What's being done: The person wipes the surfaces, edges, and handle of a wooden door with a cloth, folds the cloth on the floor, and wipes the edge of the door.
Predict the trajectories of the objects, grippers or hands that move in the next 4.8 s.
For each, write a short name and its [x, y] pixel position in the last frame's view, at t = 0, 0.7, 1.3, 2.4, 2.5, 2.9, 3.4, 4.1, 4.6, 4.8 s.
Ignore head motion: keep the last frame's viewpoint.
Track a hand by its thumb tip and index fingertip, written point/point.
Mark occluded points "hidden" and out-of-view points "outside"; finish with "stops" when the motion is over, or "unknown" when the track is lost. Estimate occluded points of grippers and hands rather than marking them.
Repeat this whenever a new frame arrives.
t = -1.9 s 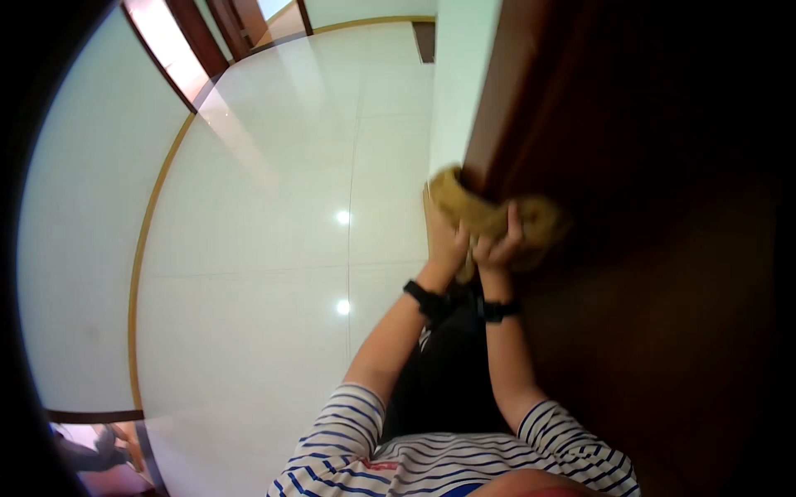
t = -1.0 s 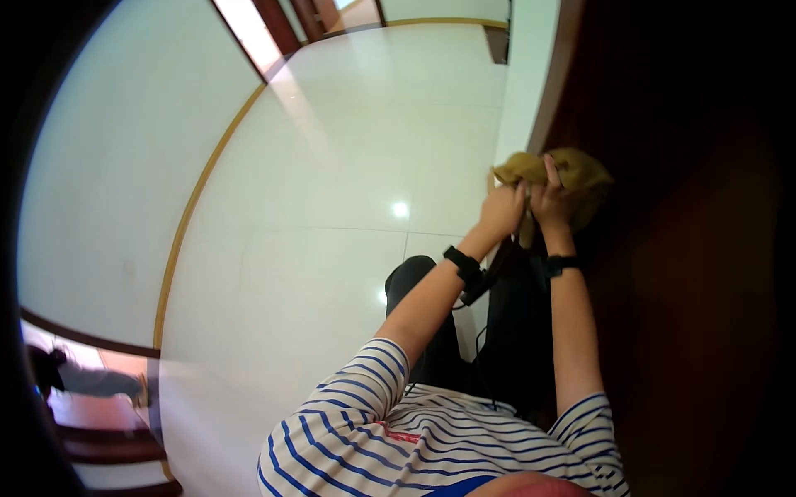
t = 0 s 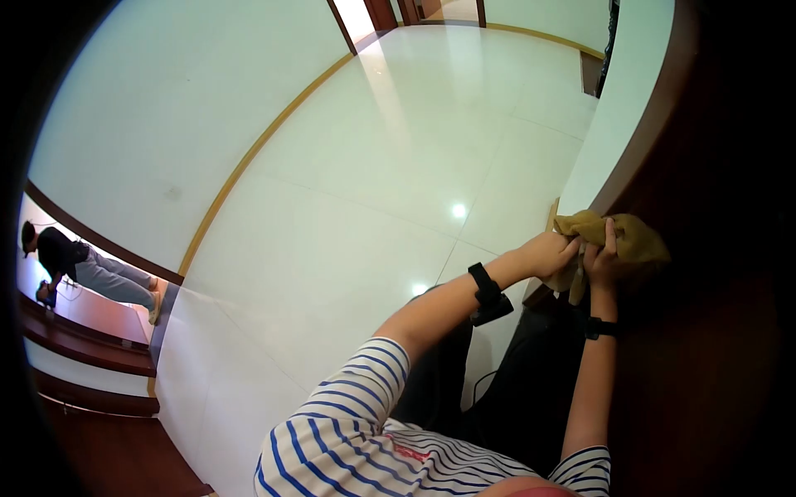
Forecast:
mustard-brown cleaning cloth: [616, 237] [526, 254] [482, 300] [475, 326] [475, 326] [480, 317] [472, 339] [469, 338] [478, 287] [476, 303]
left hand: [576, 243]/[566, 246] [502, 225]/[503, 238] [450, 320]/[445, 325] [438, 329]/[433, 325] [437, 327]/[433, 326] [433, 314]/[441, 310] [423, 331]/[424, 333] [425, 313]/[426, 310] [428, 303]/[434, 298] [430, 325]/[434, 323]
right hand: [591, 232]/[606, 218] [544, 259]/[550, 246] [510, 332]/[511, 333] [520, 324]/[525, 326] [520, 323]/[526, 324] [524, 309]/[520, 305] [525, 332]/[520, 336] [513, 322]/[511, 315] [536, 291]/[534, 281] [530, 312]/[527, 307]

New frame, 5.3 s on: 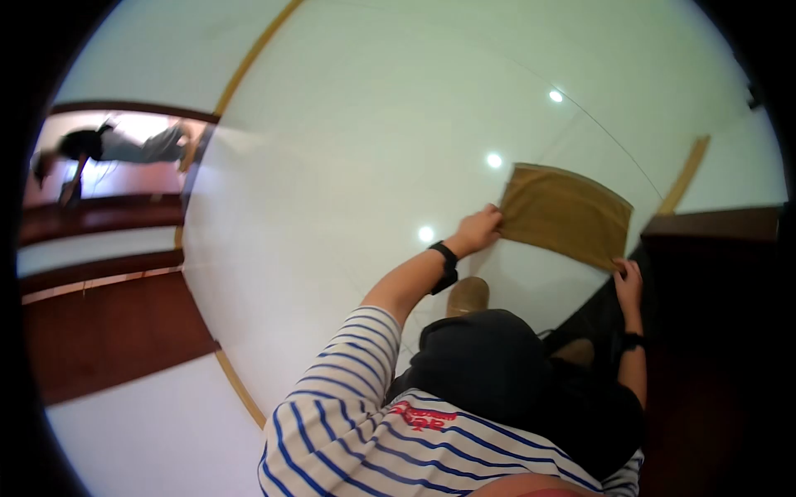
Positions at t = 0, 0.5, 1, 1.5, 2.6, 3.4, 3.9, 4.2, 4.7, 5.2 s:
mustard-brown cleaning cloth: [566, 216] [583, 201] [555, 230] [555, 234] [545, 252] [546, 251] [548, 249] [546, 249] [543, 251] [577, 170]
left hand: [497, 233]/[496, 223] [505, 179]/[503, 173] [482, 251]/[485, 241] [505, 211]/[495, 205] [502, 219]/[501, 212] [511, 224]/[510, 219] [512, 194]/[505, 193] [500, 197]/[500, 193] [498, 209]/[498, 204] [498, 166]/[496, 162]
right hand: [618, 273]/[617, 261] [646, 254]/[649, 246] [603, 295]/[603, 288] [603, 269]/[611, 261] [607, 259]/[610, 247] [600, 269]/[600, 268] [615, 255]/[615, 249] [613, 251]/[612, 242] [606, 255]/[609, 249] [643, 236]/[637, 216]

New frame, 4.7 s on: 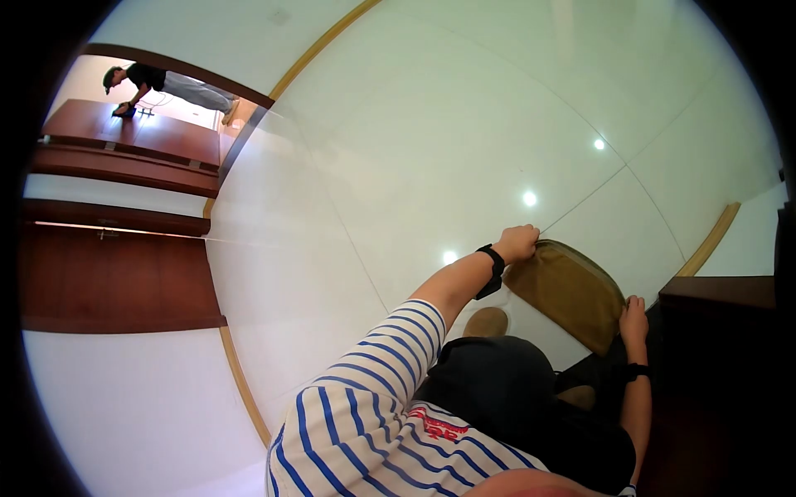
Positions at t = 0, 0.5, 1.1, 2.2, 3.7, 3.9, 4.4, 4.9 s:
mustard-brown cleaning cloth: [567, 293] [614, 217] [584, 279] [572, 309] hidden hidden hidden hidden
left hand: [532, 244]/[532, 239] [540, 201]/[539, 198] [528, 265]/[528, 255] [560, 299]/[557, 280] unknown
right hand: [626, 307]/[629, 301] [665, 291]/[662, 270] [625, 324]/[623, 323] [595, 326]/[593, 317] unknown

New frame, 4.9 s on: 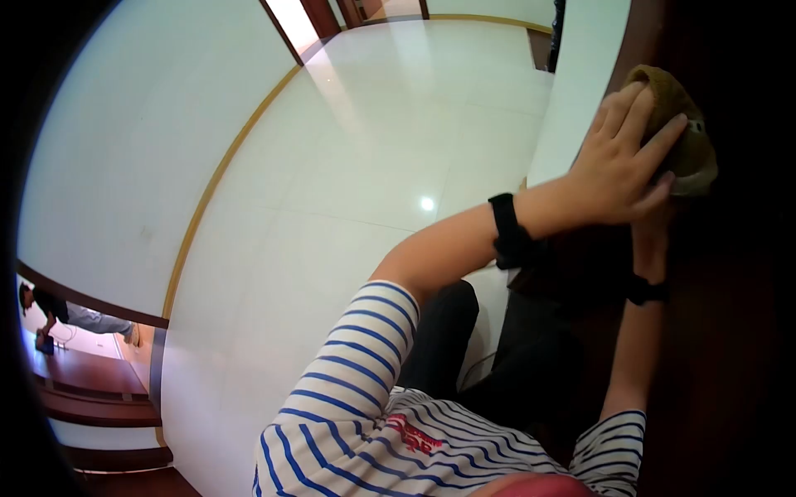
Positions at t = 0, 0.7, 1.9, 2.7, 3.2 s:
mustard-brown cleaning cloth: [673, 130] [606, 220] [585, 231] [606, 184] [611, 193]
left hand: [669, 185]/[680, 123] [591, 248]/[607, 218] [560, 240]/[569, 222] [611, 146]/[599, 120] [615, 166]/[610, 132]
right hand: [650, 167]/[670, 137] [573, 222]/[595, 203] [555, 228]/[565, 211] [595, 191]/[604, 175] [596, 199]/[609, 186]

